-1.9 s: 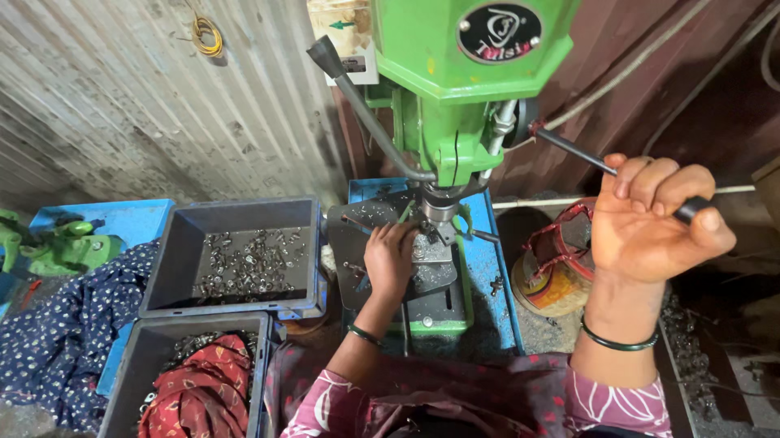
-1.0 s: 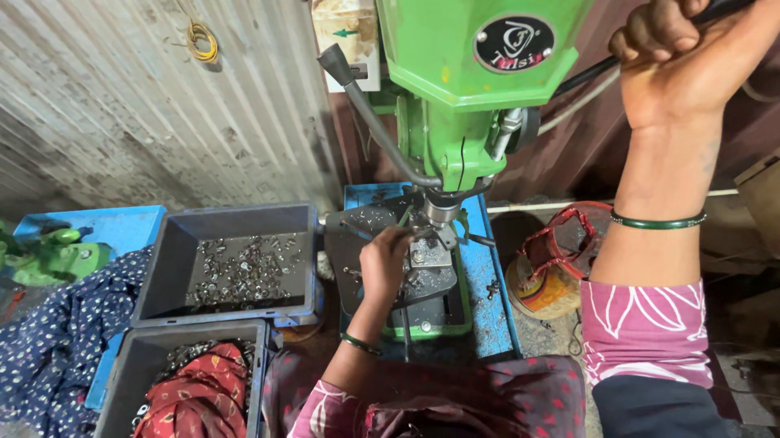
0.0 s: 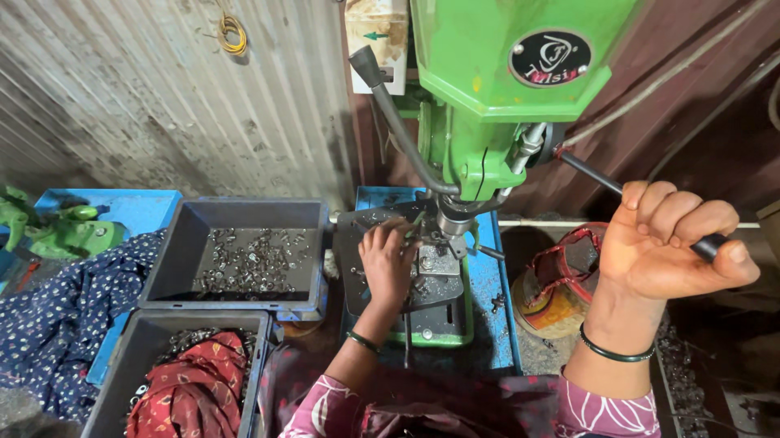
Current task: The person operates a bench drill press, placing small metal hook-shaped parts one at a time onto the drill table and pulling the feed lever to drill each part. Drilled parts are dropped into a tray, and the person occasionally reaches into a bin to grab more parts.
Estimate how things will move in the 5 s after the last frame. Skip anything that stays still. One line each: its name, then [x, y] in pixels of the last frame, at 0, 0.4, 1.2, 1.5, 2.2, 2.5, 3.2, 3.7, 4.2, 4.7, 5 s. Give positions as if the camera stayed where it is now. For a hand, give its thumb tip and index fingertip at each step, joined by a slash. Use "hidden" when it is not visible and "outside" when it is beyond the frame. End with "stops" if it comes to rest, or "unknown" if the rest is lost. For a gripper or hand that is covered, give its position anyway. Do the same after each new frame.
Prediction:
black drill press feed lever: [640, 201] [670, 125] [675, 82] [673, 79] [660, 172] [636, 198] [648, 212] [665, 75] [662, 87] [648, 204] [645, 203]
small metal hook part: hidden hidden hidden [412, 238] [437, 241] stops
left hand: [419, 245]/[410, 226] [428, 249]/[422, 239] [408, 240]/[402, 231] [419, 242]/[412, 225] [442, 249]/[429, 238] [441, 249]/[426, 238] [437, 252]/[431, 241] [425, 236]/[420, 242] [427, 253]/[419, 244] [427, 249]/[413, 233] [430, 248]/[409, 227]
right hand: [741, 243]/[677, 247] outside/[725, 135] [779, 43]/[732, 86] outside/[734, 79] outside/[701, 206] [748, 253]/[677, 254] [764, 267]/[693, 264] [778, 36]/[740, 83] outside/[729, 94] [757, 265]/[687, 259] [762, 262]/[691, 253]

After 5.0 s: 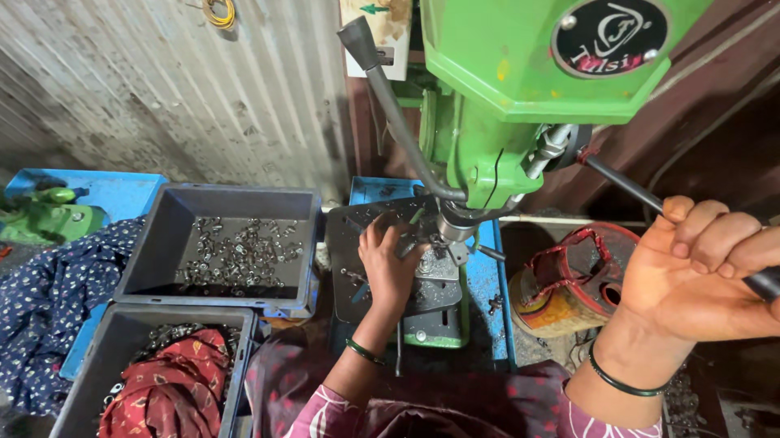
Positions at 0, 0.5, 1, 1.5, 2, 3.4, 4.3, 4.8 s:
black drill press feed lever: [670, 213] [701, 108] [703, 152] [701, 159] [669, 219] [704, 76] [697, 77] [697, 77]
small metal hook part: hidden hidden hidden hidden hidden [402, 261] [433, 246] [434, 248]
left hand: [428, 249]/[406, 226] [425, 248]/[408, 227] [419, 248]/[411, 228] [428, 254]/[416, 240] [402, 242]/[387, 225] [403, 267]/[397, 251] [429, 253]/[417, 246] [430, 258]/[426, 245]
right hand: outside/[720, 272] outside outside/[750, 217] outside/[748, 227] outside/[712, 289] outside/[759, 100] stops

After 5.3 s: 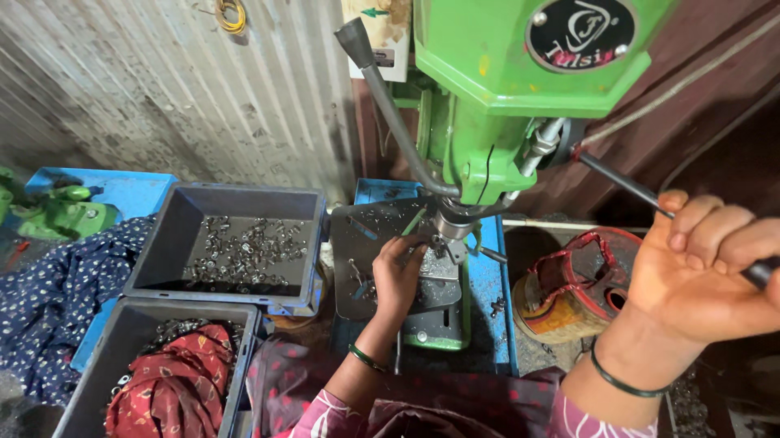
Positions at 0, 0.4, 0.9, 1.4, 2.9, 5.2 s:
black drill press feed lever: [668, 209] [668, 210] [705, 78] [673, 214] [700, 96] hidden
left hand: [424, 248]/[421, 239] [425, 248]/[423, 238] [427, 236]/[421, 241] [428, 237]/[423, 246] [424, 257]/[423, 247] [375, 260]/[367, 241]
right hand: outside/[725, 280] outside/[710, 286] outside/[776, 98] outside/[729, 293] outside/[772, 118] unknown

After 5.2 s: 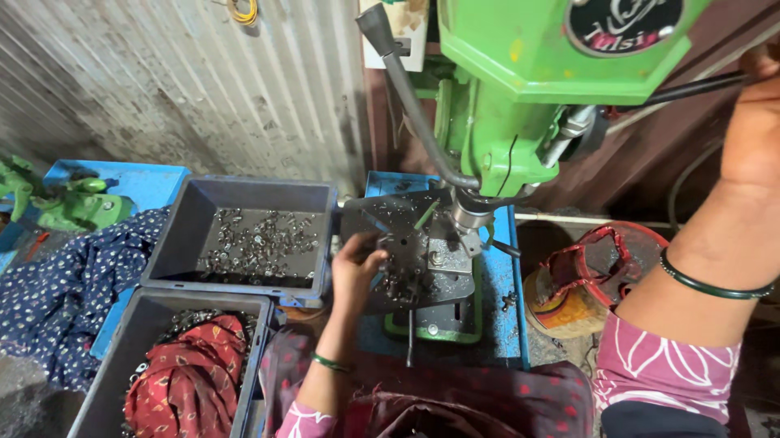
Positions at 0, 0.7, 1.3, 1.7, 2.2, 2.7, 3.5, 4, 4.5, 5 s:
black drill press feed lever: hidden [719, 84] [701, 185] [693, 211] [754, 41] [761, 39] [727, 135] [694, 209] [695, 209] [735, 39]
left hand: [388, 252]/[380, 233] [434, 251]/[427, 241] [446, 261]/[443, 236] [416, 255]/[408, 234] [433, 219]/[431, 236] [429, 244]/[427, 232] [438, 245]/[441, 228] [438, 243]/[441, 228] stops

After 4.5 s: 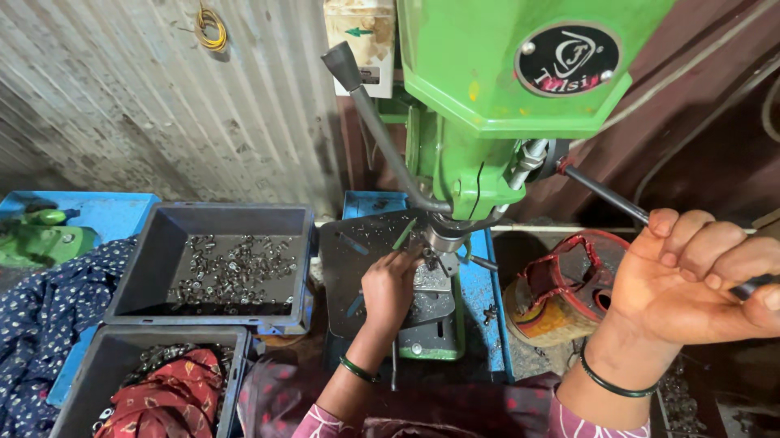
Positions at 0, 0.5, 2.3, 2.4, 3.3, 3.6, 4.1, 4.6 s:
black drill press feed lever: [653, 221] [675, 65] hidden hidden [670, 85] [668, 85] [672, 93] [652, 218]
small metal hook part: hidden hidden hidden hidden [413, 262] [423, 259] [426, 260] [430, 255]
left hand: [417, 264]/[419, 248] [421, 261]/[420, 245] [357, 277]/[348, 274] [357, 282]/[345, 277] [413, 270]/[405, 256] [421, 267]/[414, 256] [428, 266]/[417, 253] [429, 258]/[414, 243]
right hand: [778, 293]/[707, 287] outside/[771, 54] unknown

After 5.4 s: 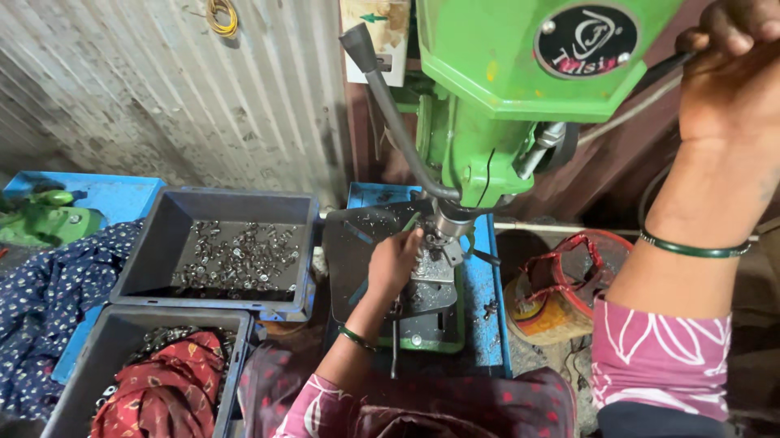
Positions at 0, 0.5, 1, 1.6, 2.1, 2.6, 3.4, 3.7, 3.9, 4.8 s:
black drill press feed lever: [685, 57] [683, 57] [684, 81] [656, 217] [688, 95] [667, 215] [684, 99] [686, 102] [685, 101] [686, 108]
small metal hook part: hidden hidden hidden hidden hidden hidden hidden hidden [394, 277] [431, 244]
left hand: [416, 235]/[414, 245] [414, 248]/[411, 237] [428, 254]/[423, 242] [426, 253]/[421, 242] [428, 253]/[421, 243] [428, 252]/[422, 239] [398, 291]/[375, 286] [410, 302]/[388, 291] [397, 286]/[388, 277] [433, 252]/[425, 235]
right hand: outside/[755, 60] outside/[751, 56] outside/[757, 92] [779, 300]/[705, 280] outside/[759, 110] outside/[728, 275] [768, 101]/[726, 126] [770, 109]/[731, 131] [767, 105]/[729, 130] outside/[739, 139]

